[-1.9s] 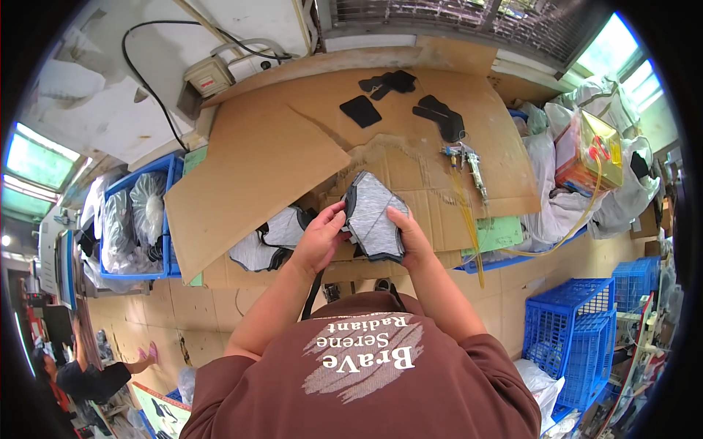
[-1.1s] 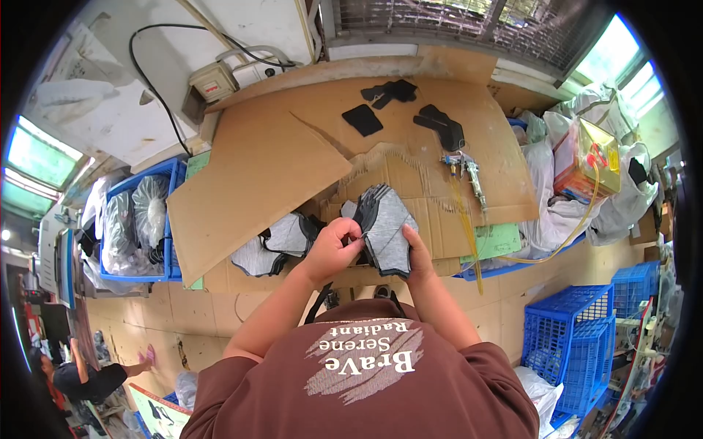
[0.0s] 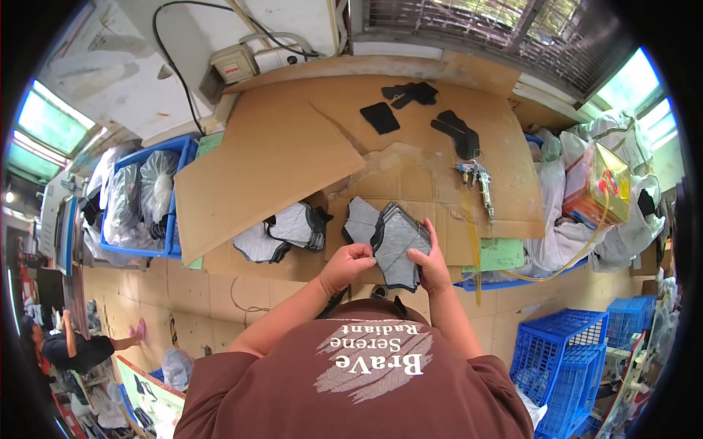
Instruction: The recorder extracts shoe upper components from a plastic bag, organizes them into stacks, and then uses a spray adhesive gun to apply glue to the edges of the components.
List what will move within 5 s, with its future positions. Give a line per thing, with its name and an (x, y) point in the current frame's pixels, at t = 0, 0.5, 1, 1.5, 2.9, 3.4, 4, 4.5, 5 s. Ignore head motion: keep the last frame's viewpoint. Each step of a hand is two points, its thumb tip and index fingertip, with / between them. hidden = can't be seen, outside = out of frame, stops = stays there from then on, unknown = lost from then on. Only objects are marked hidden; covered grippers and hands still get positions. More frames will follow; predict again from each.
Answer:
tied bundle of grey shoe pieces: (400, 245) (427, 234) (430, 234) (516, 194) stops
thin stack of grey shoe pieces: (360, 219) (360, 219) (360, 219) (360, 219) (360, 219) (360, 219) (360, 219) (360, 219) (364, 236)
tied bundle of grey shoe pieces: (298, 226) (298, 226) (298, 226) (298, 226) (290, 245) (431, 220) (512, 242) (518, 237) (518, 237)
thick stack of grey shoe pieces: (260, 244) (260, 244) (260, 244) (260, 244) (253, 263) (259, 257) (250, 257) (289, 270) (316, 247)
left hand: (374, 261)/(372, 262) (416, 230)/(411, 228) (415, 228)/(414, 234) (346, 237)/(331, 222) (238, 260)/(250, 254) (237, 255)/(247, 250) (239, 257)/(244, 258) (277, 278)/(282, 267) (308, 252)/(295, 250)
right hand: (411, 253)/(425, 220) (416, 259)/(449, 221) (421, 258)/(445, 219) (519, 196)/(509, 195) (286, 245)/(311, 224) (442, 235)/(450, 216) (519, 246)/(518, 250) (400, 232)/(403, 226) (367, 251)/(375, 234)

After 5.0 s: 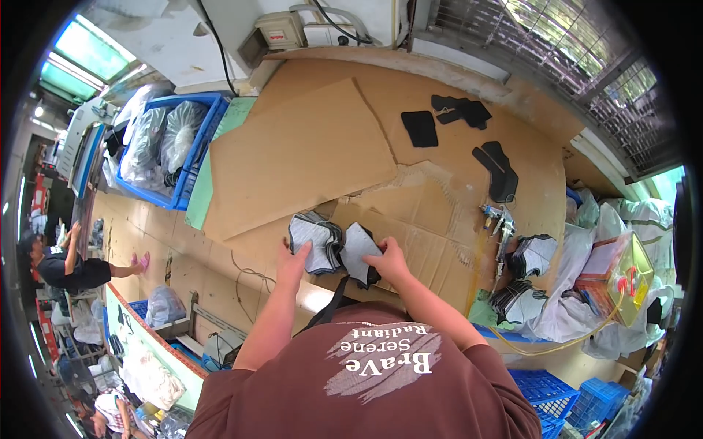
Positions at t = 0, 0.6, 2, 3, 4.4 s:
thin stack of grey shoe pieces: (360, 254) (414, 269) (413, 250) (413, 260) (406, 248)
left hand: (306, 245)/(295, 238) (394, 275)/(392, 271) (409, 276)/(402, 245) (400, 260)/(403, 249) (403, 256)/(405, 258)
right hand: (366, 261)/(380, 245) (412, 259)/(408, 256) (411, 251)/(418, 250) (423, 272)/(420, 251) (401, 276)/(405, 257)

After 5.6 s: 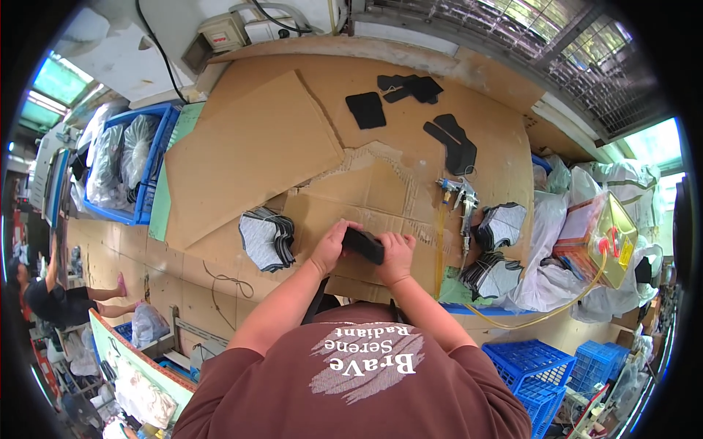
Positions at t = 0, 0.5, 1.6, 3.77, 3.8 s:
left hand: (341, 224)/(355, 227) (347, 240)/(342, 226) (268, 261)/(268, 247) (268, 238)/(268, 245) (268, 239)/(267, 246)
right hand: (369, 254)/(376, 237) (355, 253)/(377, 252) (275, 255)/(295, 214) (298, 253)/(293, 223) (298, 253)/(292, 224)

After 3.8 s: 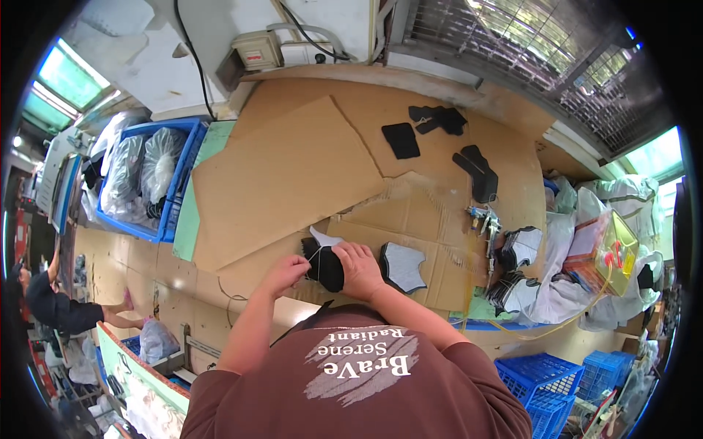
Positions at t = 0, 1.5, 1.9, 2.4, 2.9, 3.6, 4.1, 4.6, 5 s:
thick stack of grey shoe pieces: (326, 263) (315, 264) (319, 267) (321, 278) (320, 281) (322, 273) (320, 261) (317, 262) (358, 267)
white string loop: (315, 258) (248, 217) (256, 204) stops
single black-and-grey shoe piece: (324, 237) (324, 237) (324, 237) (324, 251) (315, 238) hidden hidden hidden hidden
left hand: (306, 264)/(305, 270) (256, 217)/(258, 222) (290, 221)/(291, 214) (313, 262)/(322, 257) (303, 239)/(308, 233) (319, 248)/(325, 250) (300, 235)/(317, 232) (293, 238)/(309, 230) (327, 265)/(338, 233)
right hand: (338, 277)/(334, 249) (331, 282)/(329, 244) (336, 287)/(332, 248) (337, 294)/(326, 261) (344, 294)/(328, 267) (337, 291)/(329, 254) (337, 286)/(343, 233) (334, 285)/(337, 235) (364, 279)/(378, 251)

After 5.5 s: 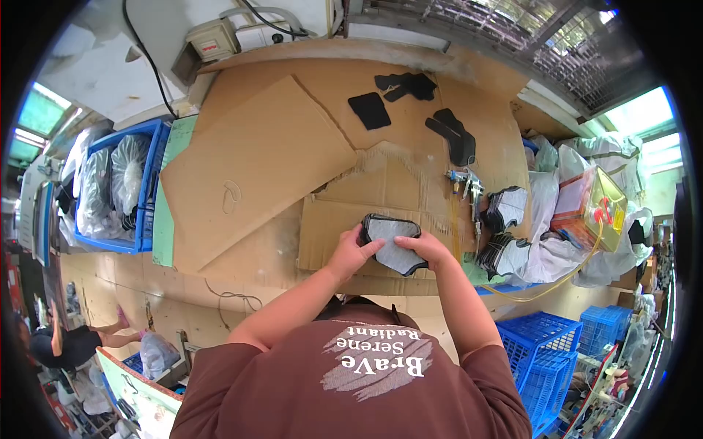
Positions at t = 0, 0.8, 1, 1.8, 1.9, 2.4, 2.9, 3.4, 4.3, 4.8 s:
large brown cardboard sheet: (255, 172) (254, 167) (249, 167) (272, 212) (266, 210) (269, 211) (269, 202) (252, 195) stops
metal glue spray gun: (470, 188) (470, 188) (470, 188) (470, 188) (470, 188) (470, 188) (470, 188) (469, 190) (497, 216) (478, 236)
left hand: (382, 245)/(374, 227) (264, 217)/(278, 221) (255, 216)/(264, 218) (309, 274)/(320, 274) (299, 274)/(309, 275) (241, 295)/(240, 292) (227, 294)/(228, 289) (199, 263)/(194, 261) outside (359, 235)/(368, 205)
right hand: (397, 239)/(396, 234) (407, 235)/(404, 234) (411, 231)/(408, 232) (417, 225)/(410, 227) (419, 225)/(411, 227) (424, 226)/(416, 227) (457, 239)/(453, 240) (465, 217)/(476, 207) (483, 238)/(480, 220) (466, 250)/(461, 243)

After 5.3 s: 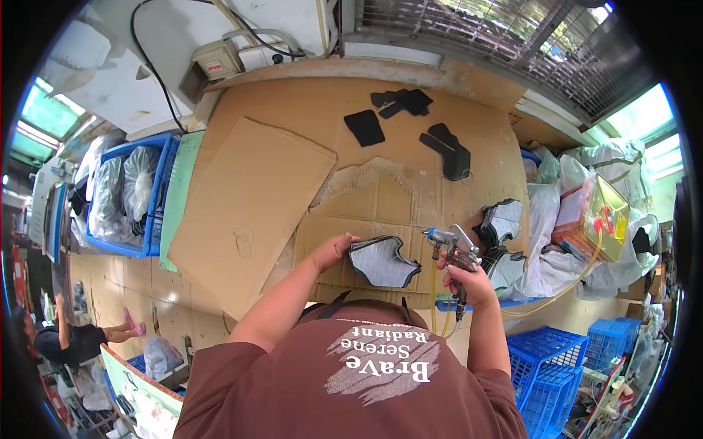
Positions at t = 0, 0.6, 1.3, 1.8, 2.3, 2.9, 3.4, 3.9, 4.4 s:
thick stack of grey shoe pieces: (382, 261) (381, 261) (378, 258) (377, 258) (377, 257) (383, 258) (398, 258) stops
metal glue spray gun: (456, 250) (444, 266) (404, 275) (398, 273) (396, 273) (419, 269) (425, 272) (424, 271) (424, 276)
single grey shoe piece: hidden hidden hidden hidden hidden (383, 256) (371, 248) (196, 250) (197, 252)
left hand: (348, 234)/(359, 242) (355, 266)/(355, 243) (361, 258)/(359, 242) (361, 258)/(360, 242) (359, 257)/(360, 242) (359, 256)/(360, 241) (333, 239)/(335, 238) (173, 257)/(174, 255) (207, 282)/(210, 286)
right hand: (449, 269)/(444, 258) (438, 290)/(429, 272) (405, 293)/(398, 280) (401, 292)/(396, 281) (396, 293)/(393, 281) (415, 289)/(412, 278) (425, 290)/(420, 277) (434, 292)/(425, 275) (434, 298)/(429, 280)

